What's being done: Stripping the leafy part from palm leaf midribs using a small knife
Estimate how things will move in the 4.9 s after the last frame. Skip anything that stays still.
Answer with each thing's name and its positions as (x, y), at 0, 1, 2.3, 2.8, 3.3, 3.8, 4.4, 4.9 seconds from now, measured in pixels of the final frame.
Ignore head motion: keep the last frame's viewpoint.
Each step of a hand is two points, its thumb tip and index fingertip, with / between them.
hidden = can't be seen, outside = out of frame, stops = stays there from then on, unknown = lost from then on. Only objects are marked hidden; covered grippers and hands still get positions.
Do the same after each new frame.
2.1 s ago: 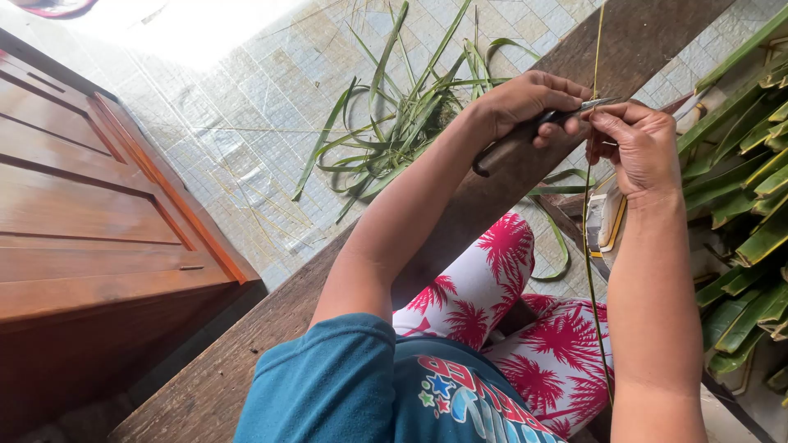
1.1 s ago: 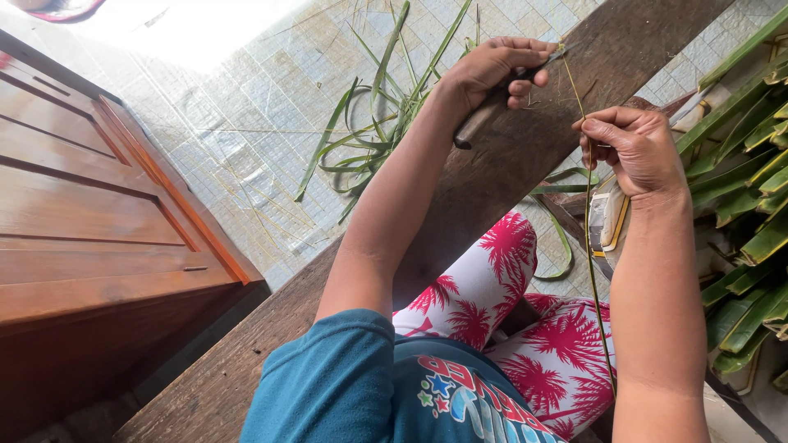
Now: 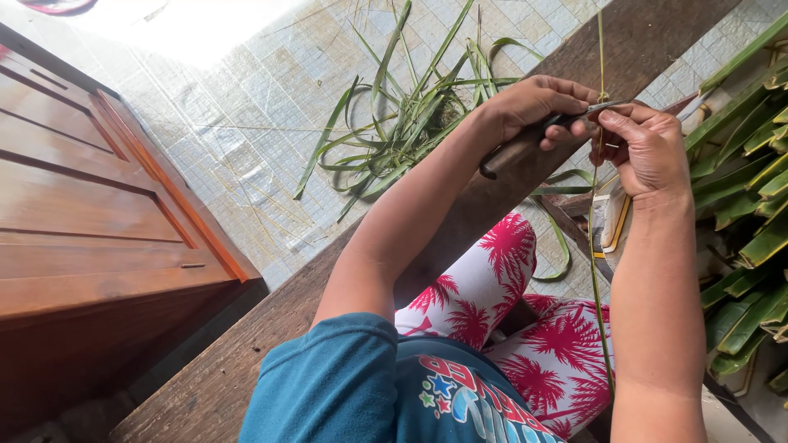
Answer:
small knife with dark wooden handle: (549, 126) (519, 91) hidden (529, 107) (541, 122) (543, 120) (525, 93) (532, 112)
left hand: (584, 107)/(598, 100) (553, 60)/(567, 59) (454, 66)/(460, 82) (582, 71)/(571, 92) (585, 97)/(597, 98) (587, 95)/(596, 95) (559, 52)/(572, 44) (568, 84)/(576, 82)
right hand: (607, 115)/(603, 113) (593, 125)/(584, 127) (600, 118)/(596, 118) (603, 112)/(604, 111) (597, 113)/(600, 113) (596, 113)/(598, 114) (578, 128)/(581, 122) (579, 126)/(580, 124)

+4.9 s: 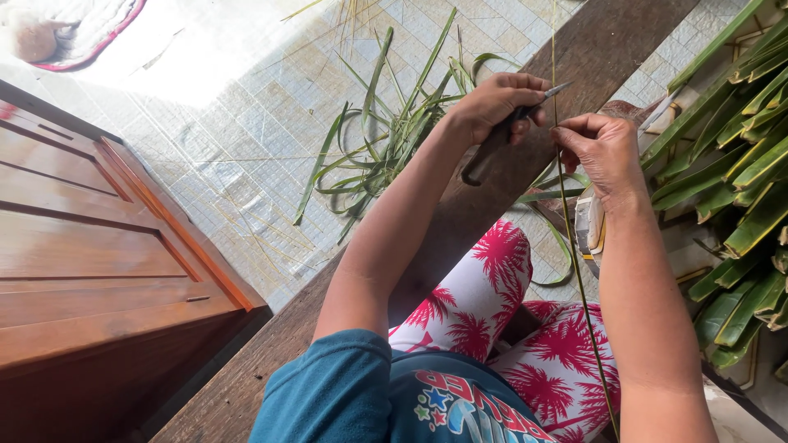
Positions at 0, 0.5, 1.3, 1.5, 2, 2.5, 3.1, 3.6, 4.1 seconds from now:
small knife with dark wooden handle: (510, 123) (518, 136) (517, 138) (517, 138) (517, 136) (515, 116) (509, 114) (490, 97) (520, 111)
thin palm leaf midrib: (565, 209) (569, 210) (570, 183) (570, 183) (569, 185) (567, 185) (570, 189) stops
left hand: (541, 95)/(549, 92) (549, 111)/(560, 105) (549, 111)/(558, 112) (549, 112)/(556, 115) (548, 112)/(553, 114) (537, 85)/(546, 83) (533, 83)/(538, 85) (501, 62)/(509, 56) (540, 89)/(559, 82)
right hand: (555, 133)/(556, 131) (564, 127)/(564, 129) (567, 119)/(567, 118) (566, 122)/(568, 121) (562, 125)/(565, 126) (556, 134)/(559, 134) (559, 138)/(561, 138) (559, 138)/(561, 139) (569, 125)/(572, 130)

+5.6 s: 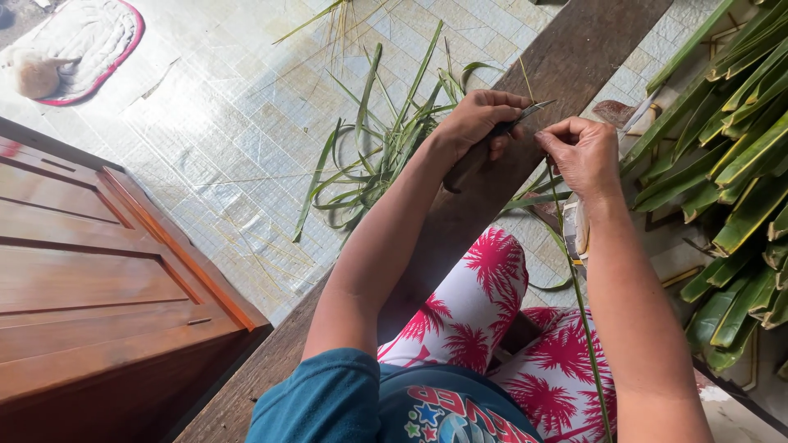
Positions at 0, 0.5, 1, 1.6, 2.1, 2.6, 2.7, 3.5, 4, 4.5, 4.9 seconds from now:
small knife with dark wooden handle: (495, 134) (454, 103) (505, 141) (501, 142) (475, 121) (459, 109) (477, 126) (480, 116) (448, 94) (498, 139) (481, 123)
left hand: (515, 111)/(527, 104) (458, 63)/(470, 49) (525, 122)/(535, 116) (525, 123)/(536, 116) (501, 96)/(509, 93) (477, 68)/(490, 56) (506, 98)/(519, 88) (500, 92)/(510, 86) (460, 66)/(470, 56) (523, 120)/(537, 111) (507, 98)/(517, 94)
right hand: (540, 136)/(544, 135) (535, 145)/(537, 147) (547, 132)/(550, 131) (543, 132)/(547, 131) (536, 139)/(537, 137) (538, 135)/(540, 135) (539, 133)/(543, 130) (534, 141)/(534, 142) (528, 150)/(527, 153) (545, 132)/(544, 130) (537, 140)/(538, 140)

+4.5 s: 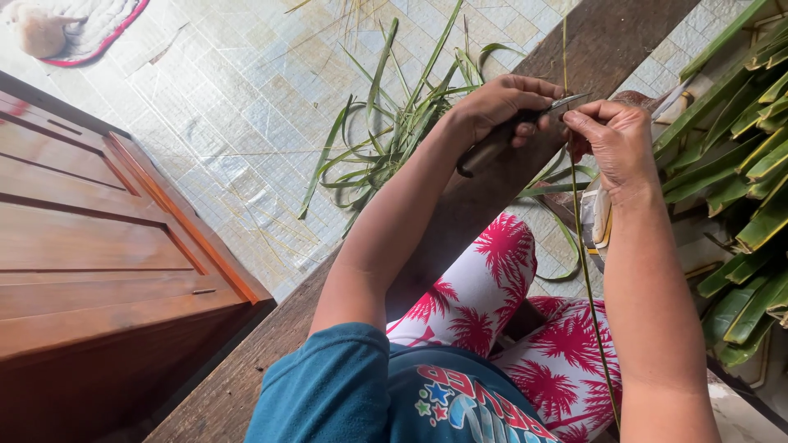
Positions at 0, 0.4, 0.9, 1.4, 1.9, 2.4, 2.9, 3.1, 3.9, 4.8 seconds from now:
small knife with dark wooden handle: (517, 123) (501, 105) (493, 106) (511, 118) (487, 83) (524, 122) (501, 99) (483, 84) (512, 111) (528, 120)
left hand: (546, 104)/(561, 96) (531, 80)/(541, 76) (525, 78)/(537, 67) (543, 95)/(558, 87) (508, 46)/(519, 37) (556, 100)/(572, 94) (532, 71)/(547, 65) (506, 45)/(521, 36) (547, 86)/(563, 79) (560, 100)/(575, 93)
right hand: (568, 118)/(568, 115) (560, 126)/(561, 125) (567, 120)/(566, 117) (567, 120)/(568, 116) (565, 124)/(565, 120) (583, 111)/(580, 111) (572, 119)/(568, 118) (570, 122)/(567, 122) (575, 117)/(575, 115) (590, 106)/(585, 106)

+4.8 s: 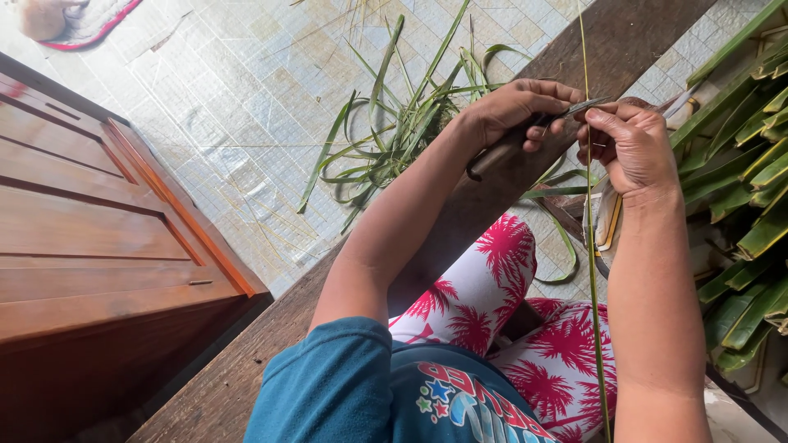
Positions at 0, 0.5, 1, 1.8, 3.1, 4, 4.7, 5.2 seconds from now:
small knife with dark wooden handle: (532, 124) (517, 106) (481, 82) (517, 110) (533, 121) (533, 124) (528, 116) (510, 99)
left hand: (564, 106)/(579, 100) (550, 84)/(565, 79) (502, 35)/(518, 29) (552, 83)/(566, 82) (571, 97)/(585, 97) (568, 101)/(582, 97) (562, 93)/(572, 92) (543, 71)/(551, 69)
right hand: (595, 113)/(589, 112) (585, 118)/(576, 120) (577, 126)/(569, 129) (586, 122)/(577, 123) (596, 114)/(589, 116) (595, 115)/(586, 117) (585, 118)/(576, 121) (575, 126)/(565, 132)

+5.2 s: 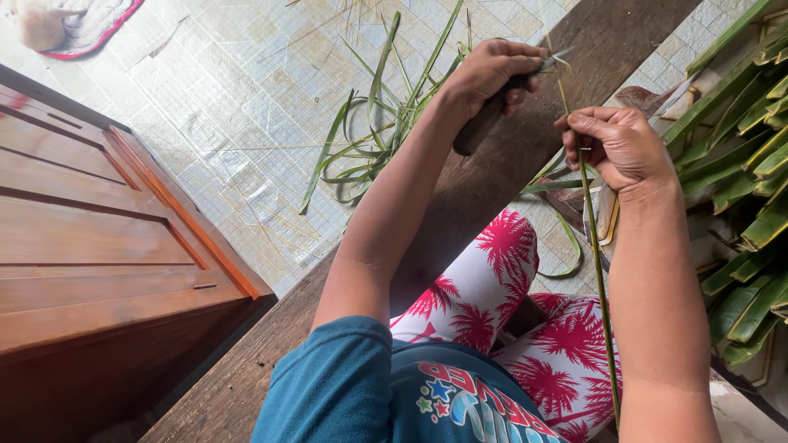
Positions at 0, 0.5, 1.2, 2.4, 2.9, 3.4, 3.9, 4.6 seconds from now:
small knife with dark wooden handle: (507, 91) (514, 107) (527, 115) (524, 116) (512, 96) (497, 95) (520, 113) (486, 80)
left hand: (540, 61)/(548, 59) (550, 77)/(563, 71) (559, 93)/(569, 90) (560, 92)/(570, 89) (544, 74)/(555, 69) (531, 57)/(541, 53) (554, 91)/(566, 86) (512, 45)/(525, 37)
right hand: (574, 117)/(564, 123) (588, 106)/(583, 104) (578, 110)/(575, 108) (584, 107)/(577, 106) (574, 115)/(567, 117) (575, 113)/(572, 112) (574, 112)/(574, 107) (559, 126)/(557, 124)

